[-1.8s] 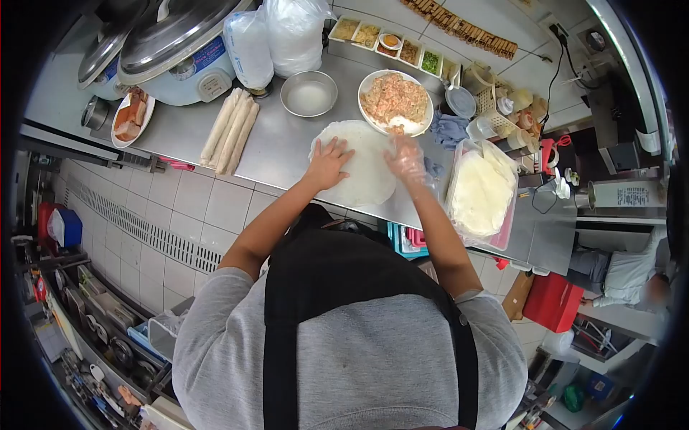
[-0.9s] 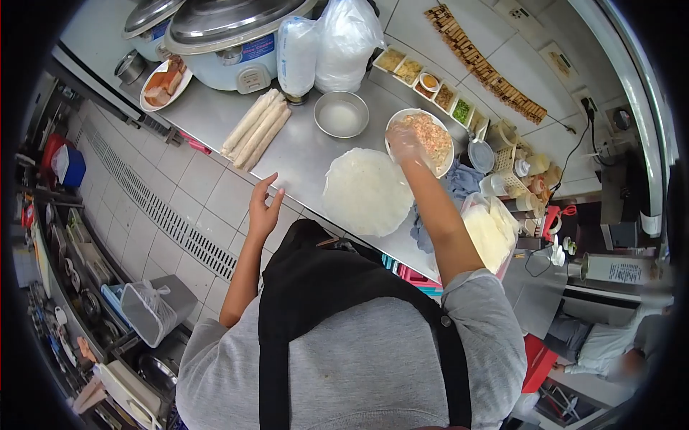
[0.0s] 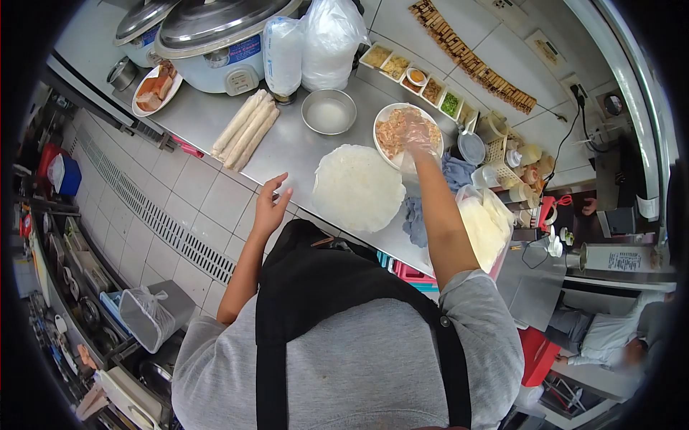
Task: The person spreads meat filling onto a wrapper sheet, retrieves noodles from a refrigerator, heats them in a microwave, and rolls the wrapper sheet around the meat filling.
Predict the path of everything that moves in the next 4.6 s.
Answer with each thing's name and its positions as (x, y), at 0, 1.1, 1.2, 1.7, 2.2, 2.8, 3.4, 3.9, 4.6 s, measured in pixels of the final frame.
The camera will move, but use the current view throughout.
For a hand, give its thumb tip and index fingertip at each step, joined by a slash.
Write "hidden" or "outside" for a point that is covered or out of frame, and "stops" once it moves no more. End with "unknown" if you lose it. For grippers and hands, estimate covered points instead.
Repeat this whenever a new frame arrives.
round white wrapper sheet: (358, 188) (358, 188) (358, 188) (358, 188) (358, 188) (338, 177) (351, 183) stops
portion of minced meat filling: hidden hidden hidden hidden (423, 123) (415, 160) (329, 177) stops
left hand: (290, 191)/(285, 175) (275, 197)/(269, 183) (277, 195)/(271, 181) (284, 193)/(277, 177) (307, 199)/(303, 181) (351, 198)/(357, 182) (316, 192)/(315, 172) (319, 194)/(323, 171) (316, 188)/(323, 167)
right hand: (401, 131)/(407, 113) (414, 130)/(416, 117) (413, 128)/(415, 116) (410, 116)/(402, 110) (415, 125)/(418, 120) (406, 156)/(411, 150) (324, 185)/(322, 170) (328, 180)/(329, 179) (321, 192)/(324, 167)

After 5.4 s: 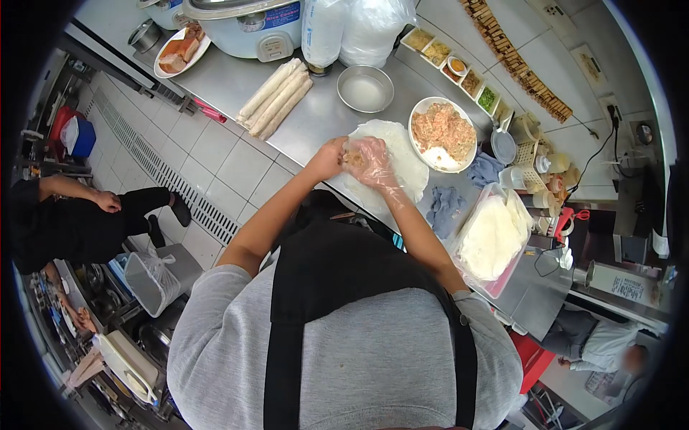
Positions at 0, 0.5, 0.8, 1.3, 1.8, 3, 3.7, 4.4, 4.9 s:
portion of minced meat filling: (353, 158) (355, 161) (358, 161) (350, 161) (357, 162) (347, 160) (338, 155) (346, 159) (344, 157)
left hand: (347, 166)/(350, 141) (347, 166)/(354, 152) (348, 163)/(357, 151) (345, 163)/(343, 154) (351, 165)/(352, 154) (332, 153)/(337, 144) (331, 158)/(336, 145) (334, 163)/(342, 150) (338, 162)/(345, 150)
right hand: (350, 159)/(354, 143) (356, 169)/(362, 142) (366, 168)/(367, 140) (350, 163)/(351, 131) (357, 166)/(366, 132) (360, 175)/(367, 145) (339, 157)/(339, 133) (347, 168)/(356, 139) (355, 166)/(360, 139)

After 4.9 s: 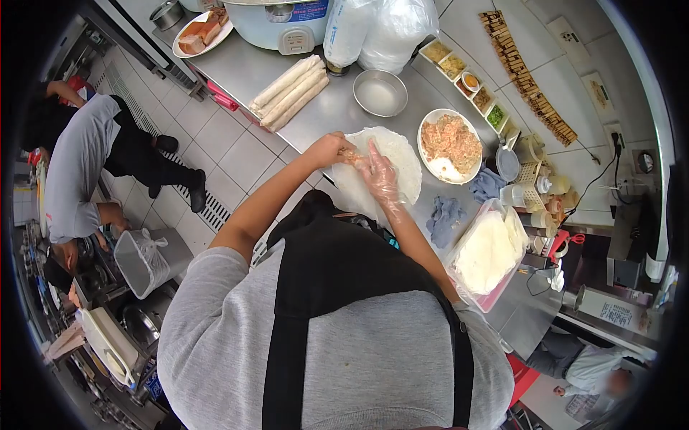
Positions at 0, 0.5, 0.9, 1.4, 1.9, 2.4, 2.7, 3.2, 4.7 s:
portion of minced meat filling: (353, 157) (350, 156) (344, 153) (355, 162) (360, 163) (349, 153) (355, 162) (365, 169) (361, 167)
left hand: (346, 161)/(354, 150) (345, 156)/(351, 147) (335, 154)/(339, 119) (342, 162)/(352, 150) (354, 170)/(367, 153) (344, 161)/(352, 137) (346, 168)/(359, 145) (354, 171)/(361, 158) (352, 172)/(363, 159)
right hand: (362, 167)/(371, 141) (354, 161)/(357, 140) (344, 153)/(356, 123) (359, 172)/(374, 141) (368, 177)/(377, 151) (357, 163)/(356, 139) (357, 171)/(369, 141) (371, 178)/(390, 150) (363, 176)/(380, 147)

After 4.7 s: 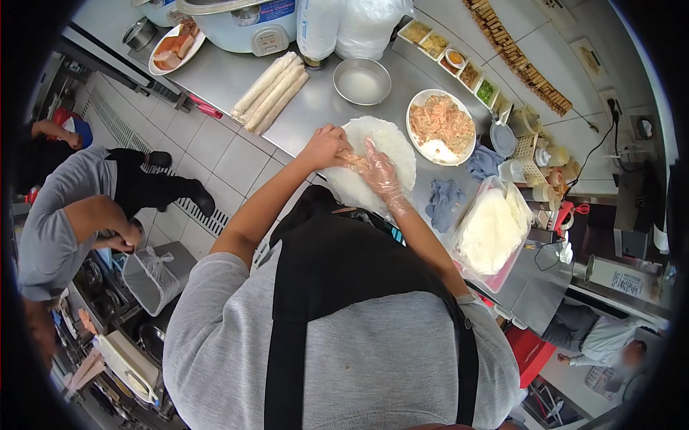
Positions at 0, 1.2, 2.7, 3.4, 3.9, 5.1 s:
portion of minced meat filling: (351, 159) (345, 155) (362, 167) (363, 164) (360, 165) (365, 169)
left hand: (343, 166)/(352, 151) (343, 168)/(352, 128) (358, 178)/(372, 153) (371, 180)/(380, 164) (358, 183)/(369, 148) (356, 184)/(368, 146)
right hand: (354, 169)/(367, 137) (352, 161)/(350, 135) (369, 173)/(384, 143) (380, 182)/(395, 152) (374, 175)/(380, 149) (394, 175)/(400, 155)

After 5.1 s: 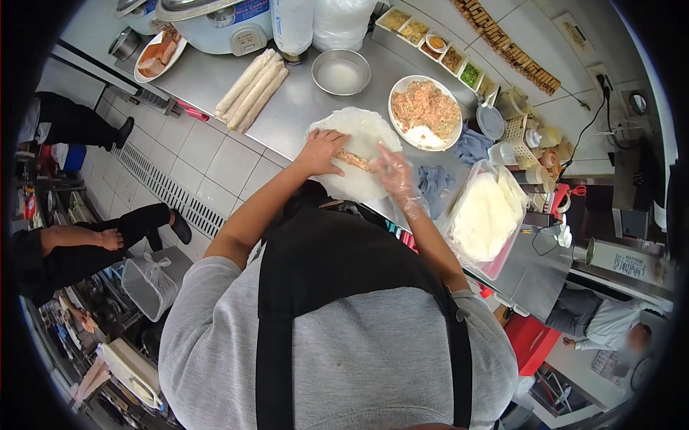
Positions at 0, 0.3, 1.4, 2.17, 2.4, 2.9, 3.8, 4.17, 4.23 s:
right hand: (378, 163)/(382, 143) (404, 116)/(419, 96) (409, 123)/(418, 104) (415, 128)/(418, 119) (411, 133)/(413, 129) (416, 131)/(423, 135) (410, 128)/(418, 129) (400, 136)/(413, 131) (400, 138)/(415, 130)

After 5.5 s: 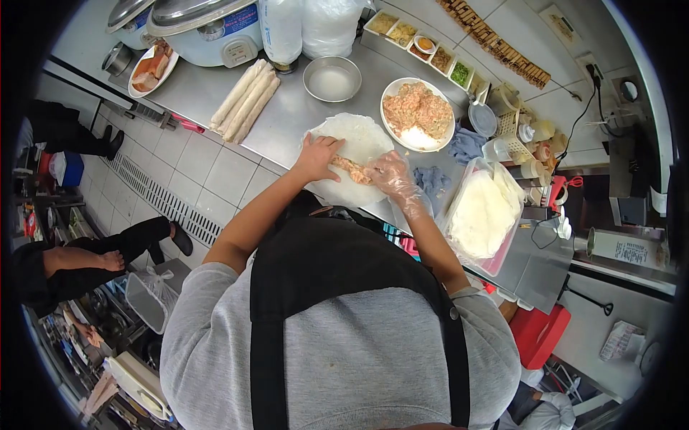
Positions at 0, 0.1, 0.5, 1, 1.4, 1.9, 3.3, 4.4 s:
right hand: (370, 172)/(369, 166) (363, 175)/(363, 170) (356, 180)/(361, 158) (361, 182)/(367, 163) (371, 179)/(374, 167) (369, 179)/(368, 174) (375, 183)/(381, 151) (366, 182)/(373, 147)

